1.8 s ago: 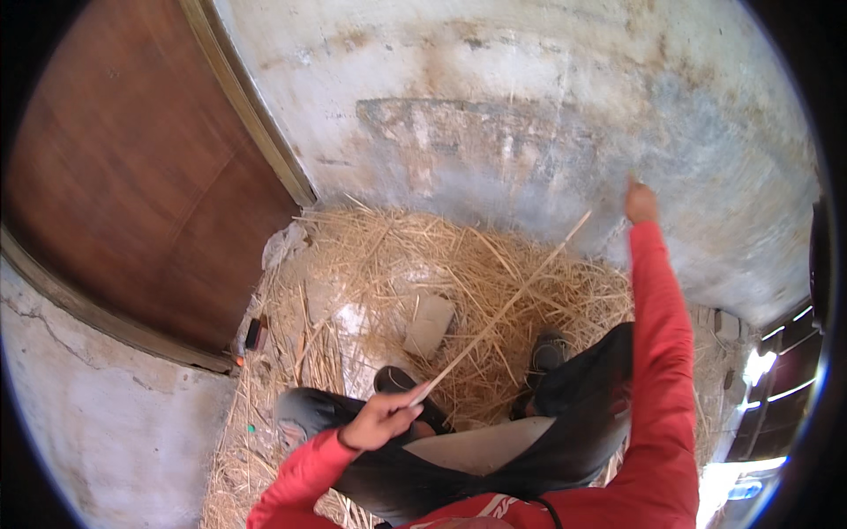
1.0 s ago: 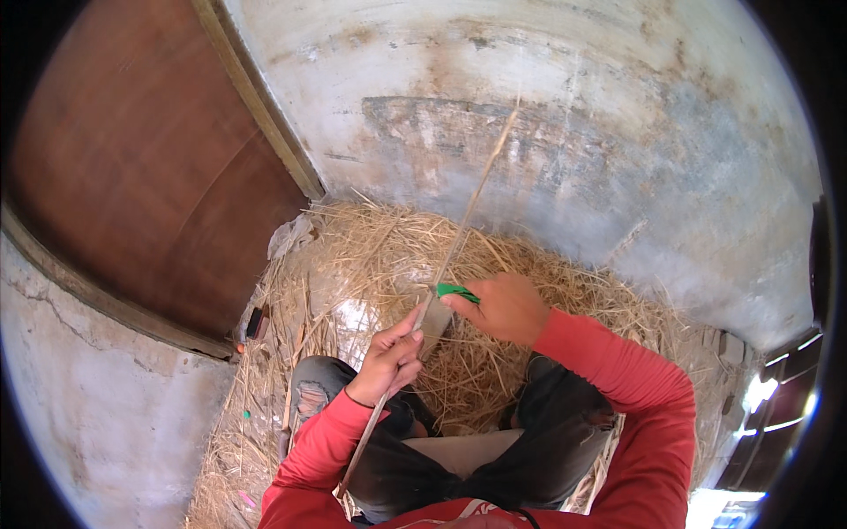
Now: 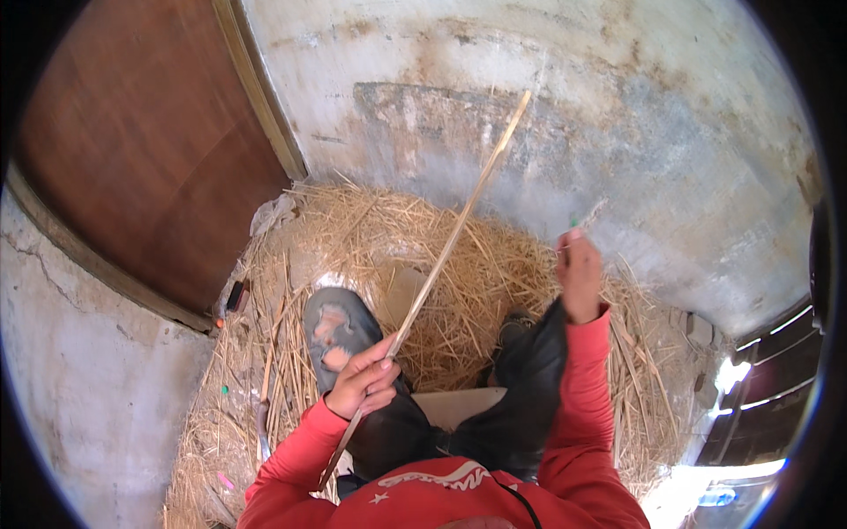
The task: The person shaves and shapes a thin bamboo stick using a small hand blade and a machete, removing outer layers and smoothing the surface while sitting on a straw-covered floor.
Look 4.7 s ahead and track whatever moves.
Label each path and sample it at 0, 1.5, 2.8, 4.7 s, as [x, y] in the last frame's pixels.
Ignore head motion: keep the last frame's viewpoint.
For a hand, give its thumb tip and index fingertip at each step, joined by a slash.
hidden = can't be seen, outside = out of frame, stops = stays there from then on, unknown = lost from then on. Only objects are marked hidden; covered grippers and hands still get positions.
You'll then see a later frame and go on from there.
thin bamboo stick: [431, 280] [411, 371] [426, 369] [393, 380]
green utility knife: [574, 227] [491, 259] [474, 308] [401, 391]
left hand: [387, 364]/[402, 333] [390, 417]/[400, 389] [403, 420]/[415, 394] [384, 406]/[383, 389]
right hand: [572, 232]/[560, 254] [484, 267]/[490, 272] [477, 319]/[492, 325] [395, 398]/[410, 401]

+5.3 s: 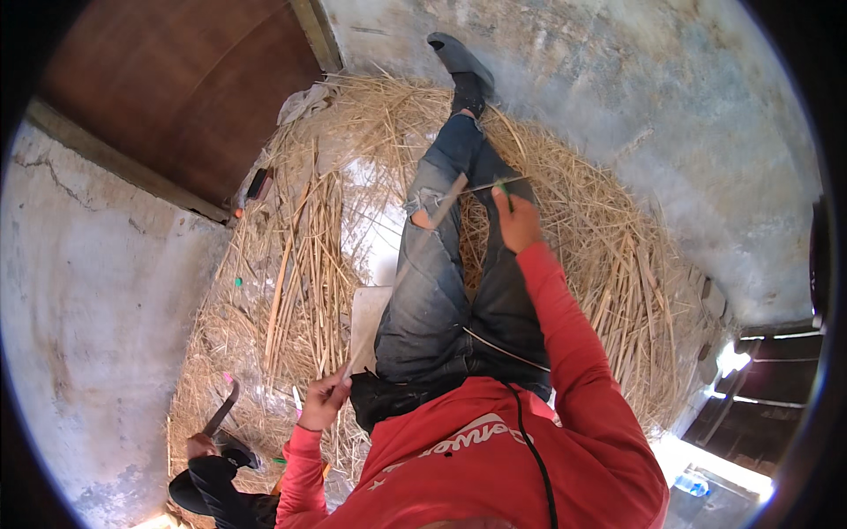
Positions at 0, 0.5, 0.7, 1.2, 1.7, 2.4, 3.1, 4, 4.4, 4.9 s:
thin bamboo stick: [389, 307] [438, 220] [439, 223] [406, 280] [446, 188] [352, 186] [396, 178] [428, 181] [425, 252] [426, 176]
green utility knife: [503, 192] [454, 236] [447, 242] [635, 171] [509, 160] [489, 225] [479, 164] [436, 203] [610, 147] [467, 193]
left hand: [350, 379]/[355, 362] [417, 268]/[421, 247] [420, 268]/[421, 248] [353, 341]/[359, 321] [423, 246]/[419, 221] [352, 217]/[346, 200] [382, 228]/[376, 210] [410, 225]/[407, 212] [381, 300]/[392, 297] [409, 229]/[410, 214]
right hand: [496, 191]/[503, 207] [446, 243]/[462, 249] [441, 246]/[462, 255] [629, 161]/[631, 181] [480, 166]/[484, 168] [469, 247]/[471, 238] [453, 168]/[466, 169] [428, 213]/[448, 205] [607, 133]/[605, 157] [454, 200]/[475, 208]

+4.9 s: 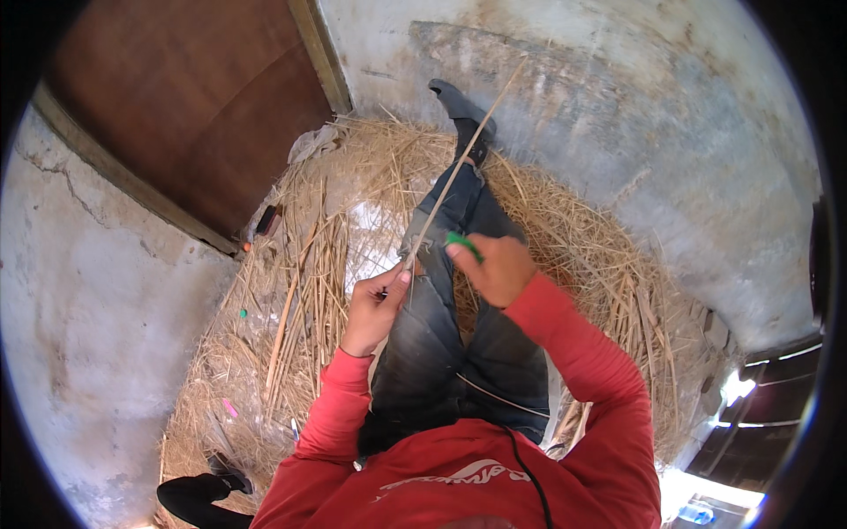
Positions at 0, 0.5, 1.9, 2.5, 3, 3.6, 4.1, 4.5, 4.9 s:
thin bamboo stick: [426, 227] [435, 247] [362, 219] [427, 213] [424, 233] [436, 239] [441, 328] [427, 248] [447, 243]
green utility knife: [463, 245] [446, 268] [440, 298] [432, 257] [577, 189] [440, 271] [605, 167] [566, 175] [449, 288]
left hand: [408, 278]/[410, 263] [421, 298]/[421, 288] [368, 257]/[369, 239] [403, 278]/[408, 258] [381, 320]/[398, 309] [408, 291]/[421, 282] [384, 386]/[401, 386] [388, 309]/[406, 307] [418, 291]/[426, 267]
right hand: [451, 252]/[472, 259] [441, 268]/[465, 276] [428, 315]/[424, 299] [422, 267]/[449, 265] [571, 175]/[571, 196] [431, 280]/[458, 277] [599, 158]/[600, 182] [561, 165]/[560, 190] [440, 298]/[467, 295]

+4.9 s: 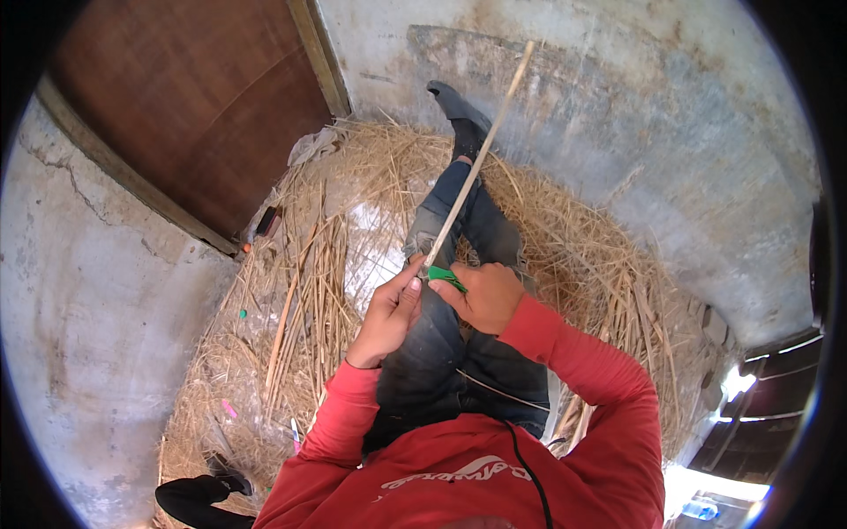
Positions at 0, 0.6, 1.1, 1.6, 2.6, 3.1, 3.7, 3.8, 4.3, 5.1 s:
thin bamboo stick: [443, 234] [457, 322] [441, 244] [445, 256] [450, 233] [452, 238] [438, 255] [437, 255] [450, 316] [456, 235]
green utility knife: [446, 278] [572, 171] [549, 192] [476, 233] [460, 273] [455, 281] [451, 271] [451, 266] [568, 162] [515, 169]
left hand: [416, 281]/[423, 259] [424, 362]/[440, 347] [402, 303]/[422, 294] [424, 299]/[437, 286] [425, 294]/[432, 274] [429, 291]/[433, 271] [421, 302]/[429, 289] [419, 302]/[428, 289] [404, 368]/[417, 358] [415, 302]/[415, 281]
right hand: [437, 287]/[464, 285] [561, 161]/[566, 184] [526, 188]/[531, 197] [455, 244]/[466, 243] [453, 279]/[472, 283] [447, 290]/[470, 291] [442, 282]/[468, 277] [444, 271]/[470, 266] [563, 159]/[571, 178] [489, 174]/[485, 183]

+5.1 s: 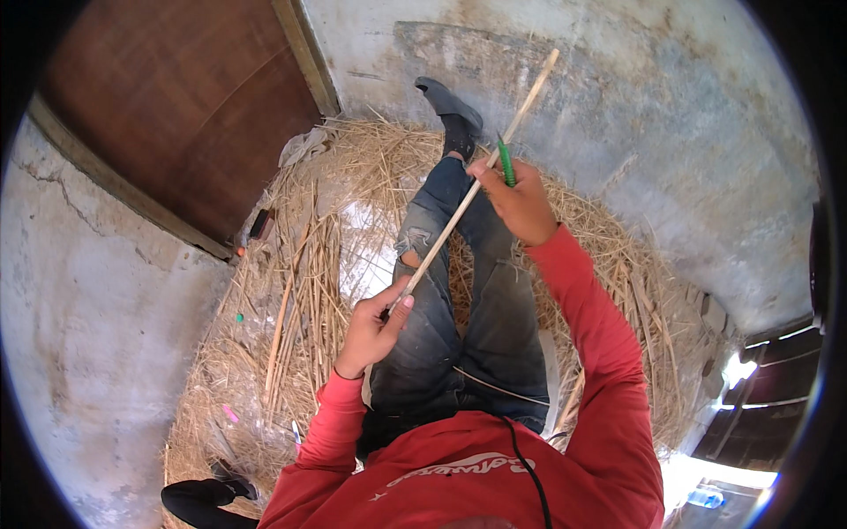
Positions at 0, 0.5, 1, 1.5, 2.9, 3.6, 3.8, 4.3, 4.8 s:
thin bamboo stick: [447, 231] [418, 232] [413, 250] [410, 249] [417, 254] [409, 263] [419, 299] [418, 283] [429, 274]
green utility knife: [506, 163] [443, 249] [437, 250] [431, 253] [439, 257] [450, 234] [527, 191] [593, 171] [493, 200]
left hand: [409, 301]/[408, 279] [406, 270]/[407, 256] [405, 273]/[406, 265] [399, 277]/[399, 267] [406, 279]/[405, 271] [406, 277]/[408, 269] [411, 315]/[416, 306] [399, 316]/[404, 304] [424, 298]/[427, 288]
right hand: [478, 169]/[475, 178] [429, 259]/[448, 252] [428, 263]/[455, 255] [422, 264]/[451, 260] [429, 268]/[456, 264] [442, 236]/[466, 238] [522, 182]/[530, 197] [577, 170]/[570, 183] [463, 216]/[465, 220]

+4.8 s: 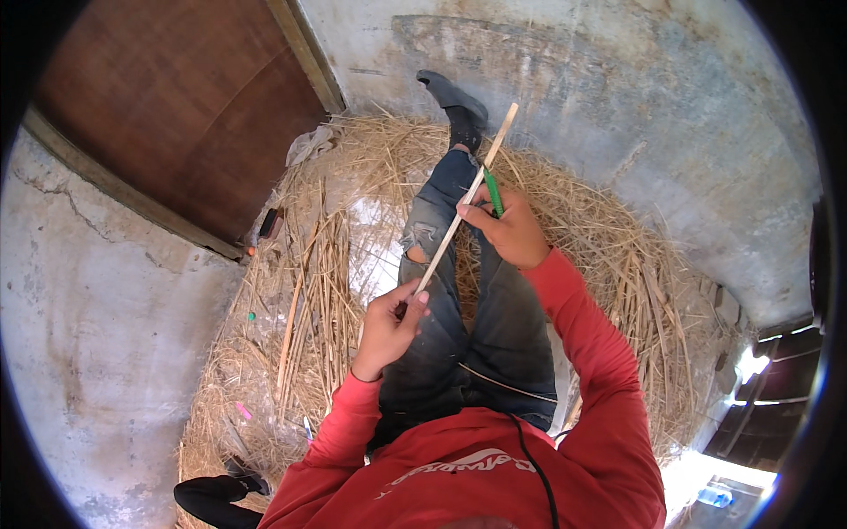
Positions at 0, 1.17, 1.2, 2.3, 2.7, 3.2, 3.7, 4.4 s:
thin bamboo stick: [430, 270] [401, 314] [404, 310] [393, 309] [394, 314] [377, 298] [217, 203] [474, 204]
green utility knife: [494, 193] [581, 180] [570, 185] [519, 211] [486, 238] [554, 204] [486, 229] [551, 203]
left hand: [426, 295]/[429, 284] [406, 318]/[413, 318] [406, 313]/[413, 313] [397, 309]/[396, 299] [397, 315]/[397, 307] [371, 308]/[372, 298] [162, 242]/[173, 213] [307, 245]/[320, 233]
right hand: [463, 211]/[466, 215] [573, 171]/[574, 181] [565, 175]/[565, 182] [506, 212]/[521, 236] [476, 244]/[490, 254] [549, 189]/[544, 213] [459, 234]/[467, 230] [539, 175]/[526, 189]

